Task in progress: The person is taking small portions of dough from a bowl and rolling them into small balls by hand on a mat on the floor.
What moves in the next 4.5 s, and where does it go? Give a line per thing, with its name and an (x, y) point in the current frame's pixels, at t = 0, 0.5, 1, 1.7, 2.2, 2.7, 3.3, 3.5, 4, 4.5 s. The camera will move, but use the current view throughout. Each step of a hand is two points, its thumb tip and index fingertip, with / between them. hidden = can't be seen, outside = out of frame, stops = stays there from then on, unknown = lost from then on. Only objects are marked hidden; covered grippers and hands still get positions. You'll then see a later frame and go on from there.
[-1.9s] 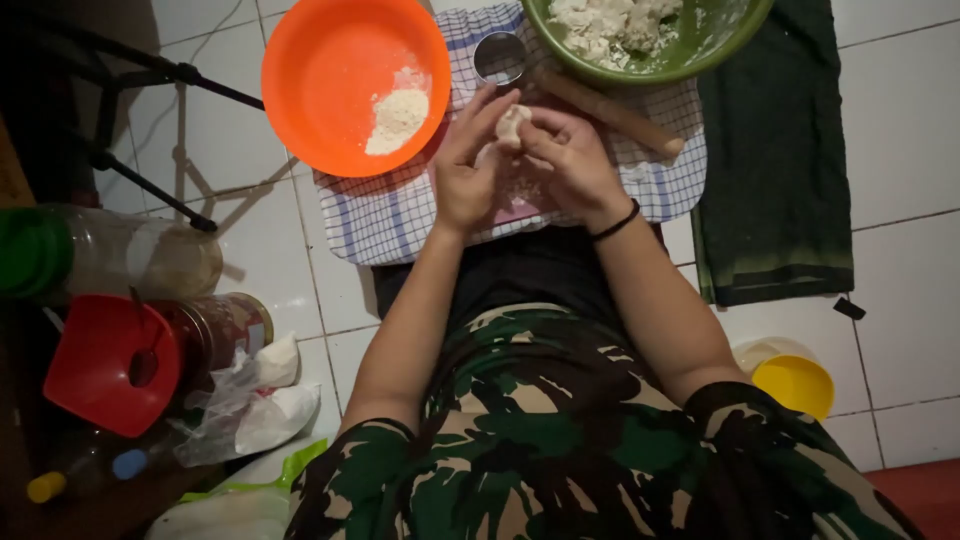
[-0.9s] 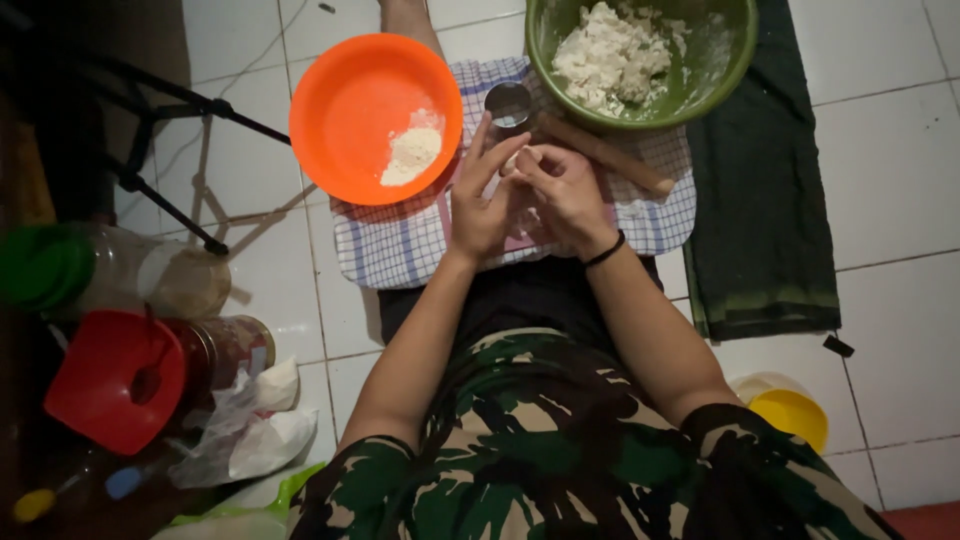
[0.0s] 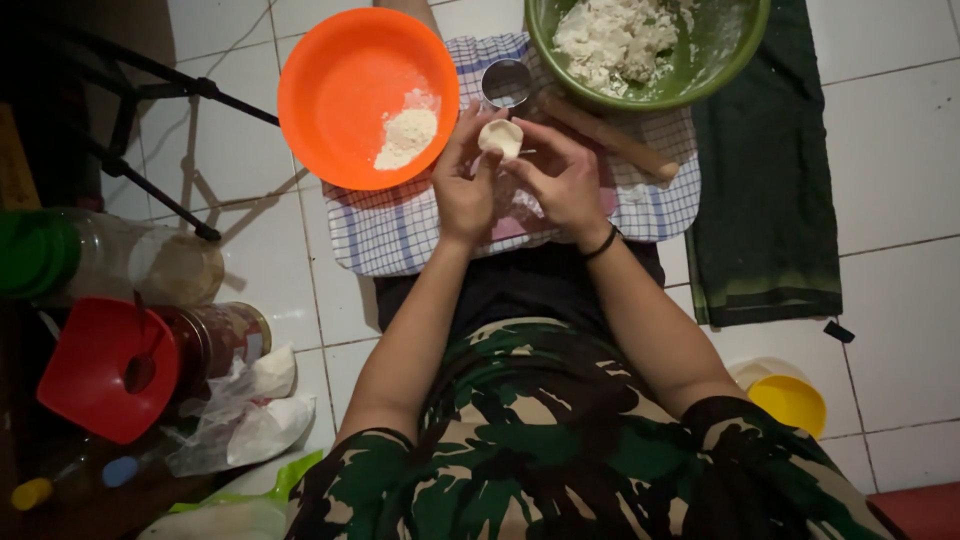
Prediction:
left hand: (502, 152)/(493, 113) (518, 157)/(511, 135) (491, 139)/(494, 125) (510, 152)/(505, 130) (511, 153)/(514, 135) (497, 141)/(502, 129) (515, 156)/(508, 135) (518, 153)/(512, 135) (502, 152)/(506, 128) (520, 158)/(513, 137)
right hand: (502, 166)/(517, 119) (512, 154)/(513, 143) (505, 160)/(511, 144) (507, 163)/(516, 129) (510, 164)/(516, 131) (498, 167)/(517, 115) (508, 164)/(513, 136) (514, 151)/(514, 154) (520, 161)/(515, 131) (522, 151)/(517, 151)

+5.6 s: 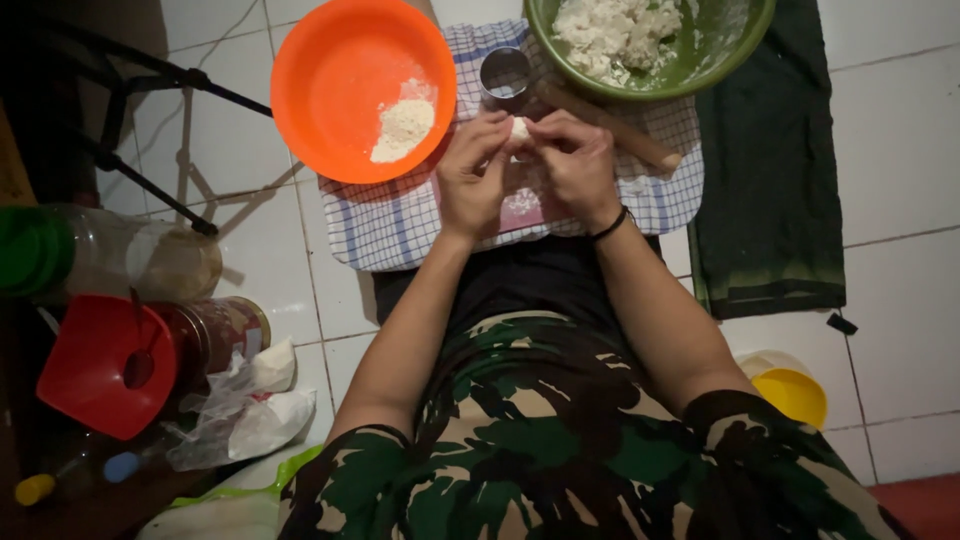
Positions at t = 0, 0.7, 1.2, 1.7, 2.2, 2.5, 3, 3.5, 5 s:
left hand: (522, 141)/(517, 129) (506, 132)/(506, 119) (511, 138)/(503, 107) (521, 149)/(516, 120) (522, 147)/(516, 134) (502, 133)/(501, 116) (512, 144)/(503, 124) (513, 135)/(505, 118) (525, 150)/(522, 131)
right hand: (522, 140)/(524, 131) (510, 149)/(511, 124) (511, 147)/(511, 115) (517, 144)/(520, 121) (517, 145)/(516, 139) (506, 149)/(511, 117) (512, 150)/(514, 136) (503, 153)/(505, 116) (521, 149)/(518, 128)

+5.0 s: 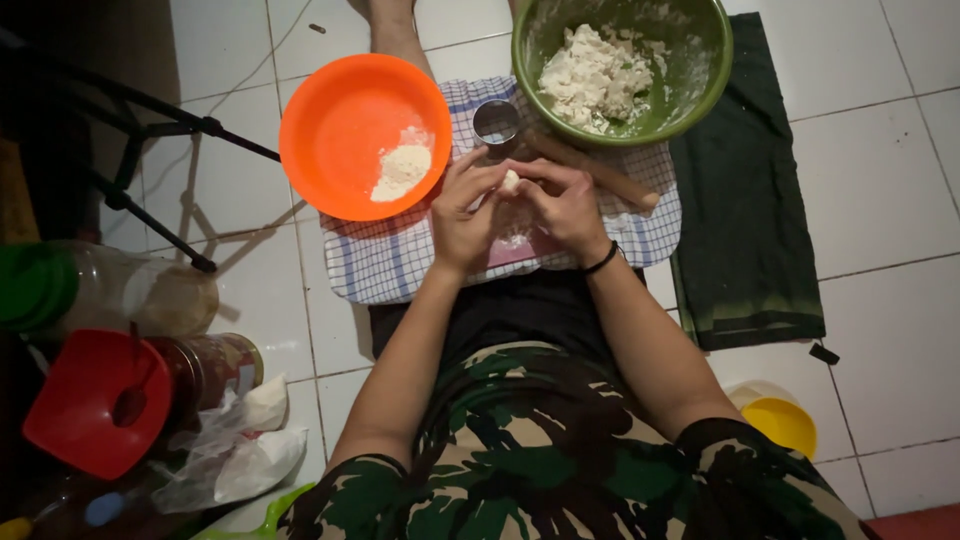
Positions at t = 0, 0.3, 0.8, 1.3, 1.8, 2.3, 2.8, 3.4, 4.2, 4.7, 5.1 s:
left hand: (514, 188)/(511, 171) (511, 192)/(509, 172) (508, 188)/(510, 178) (514, 193)/(513, 168) (511, 190)/(508, 162) (504, 183)/(507, 158) (514, 196)/(502, 176) (512, 191)/(509, 170) (506, 195)/(502, 170) (501, 181)/(493, 155) (511, 196)/(504, 177)

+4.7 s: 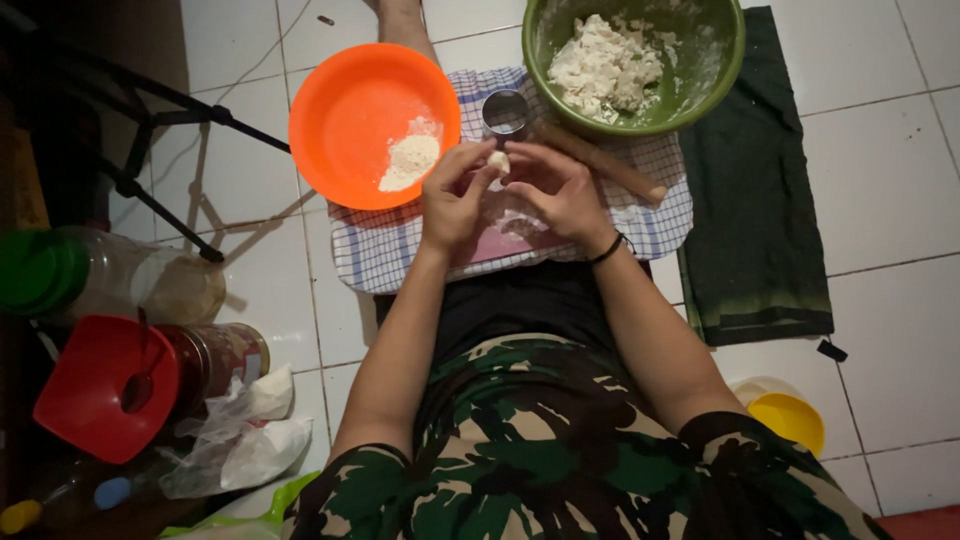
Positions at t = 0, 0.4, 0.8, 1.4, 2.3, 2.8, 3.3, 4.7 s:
left hand: (503, 168)/(495, 141) (513, 183)/(505, 164) (513, 180)/(507, 161) (510, 174)/(505, 158) (502, 168)/(498, 153) (514, 182)/(501, 144) (515, 178)/(506, 165) (509, 170)/(507, 160)
right hand: (500, 190)/(502, 143) (511, 183)/(509, 164) (524, 170)/(518, 152) (505, 181)/(506, 162) (526, 156)/(506, 150) (523, 163)/(516, 144) (516, 170)/(510, 155) (506, 175)/(504, 161)

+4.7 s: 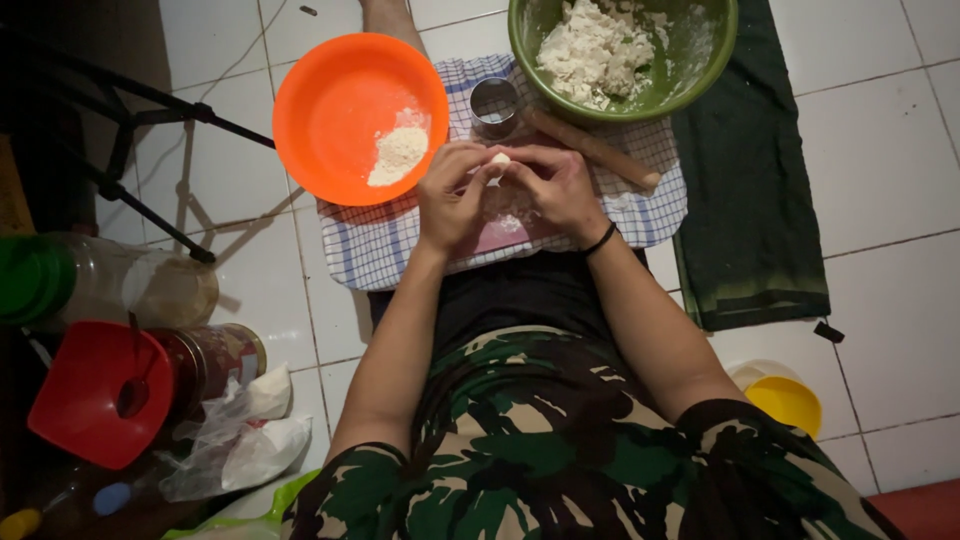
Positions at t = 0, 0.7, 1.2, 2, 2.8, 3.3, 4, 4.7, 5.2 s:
left hand: (500, 163)/(498, 153) (513, 170)/(504, 150) (501, 168)/(494, 152) (491, 160)/(489, 144) (490, 156)/(486, 146) (501, 159)/(498, 146) (504, 166)/(491, 135) (511, 165)/(503, 138) (514, 166)/(511, 155)

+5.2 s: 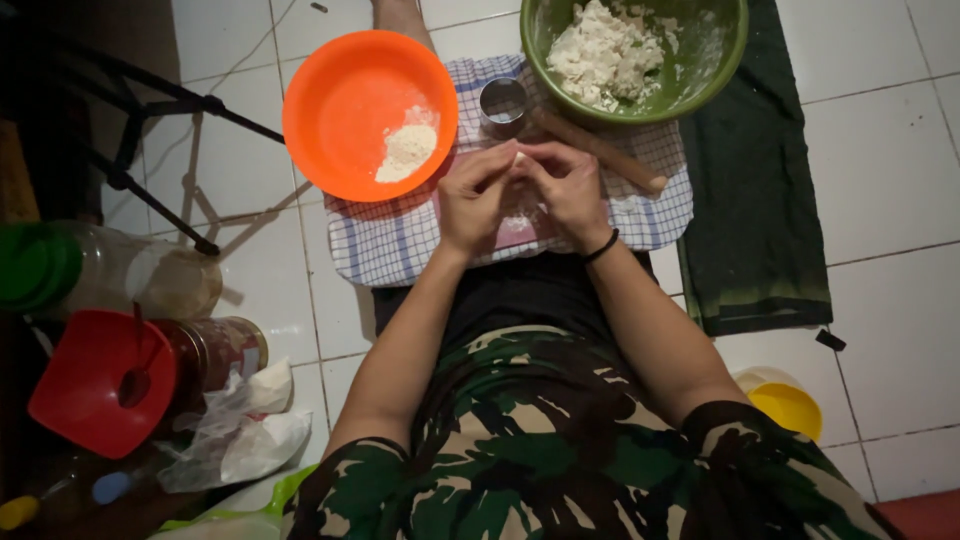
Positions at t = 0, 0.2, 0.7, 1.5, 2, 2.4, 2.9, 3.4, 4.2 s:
small piece of white dough: (518, 158) (516, 153) (509, 160) (515, 148) (497, 156) (503, 152) (506, 151) (515, 153) (506, 136)
left hand: (523, 166)/(520, 155) (514, 162)/(510, 144) (512, 173)/(503, 146) (502, 145)/(508, 129) (486, 156)/(495, 134) (494, 151)/(498, 141) (491, 154)/(493, 137) (508, 163)/(508, 147) (504, 142)/(497, 130)
right hand: (514, 164)/(515, 149) (509, 163)/(515, 130) (514, 164)/(515, 147) (516, 158)/(509, 130) (501, 166)/(501, 142) (501, 166)/(498, 144) (505, 159)/(505, 143) (510, 164)/(511, 140) (504, 151)/(507, 117)

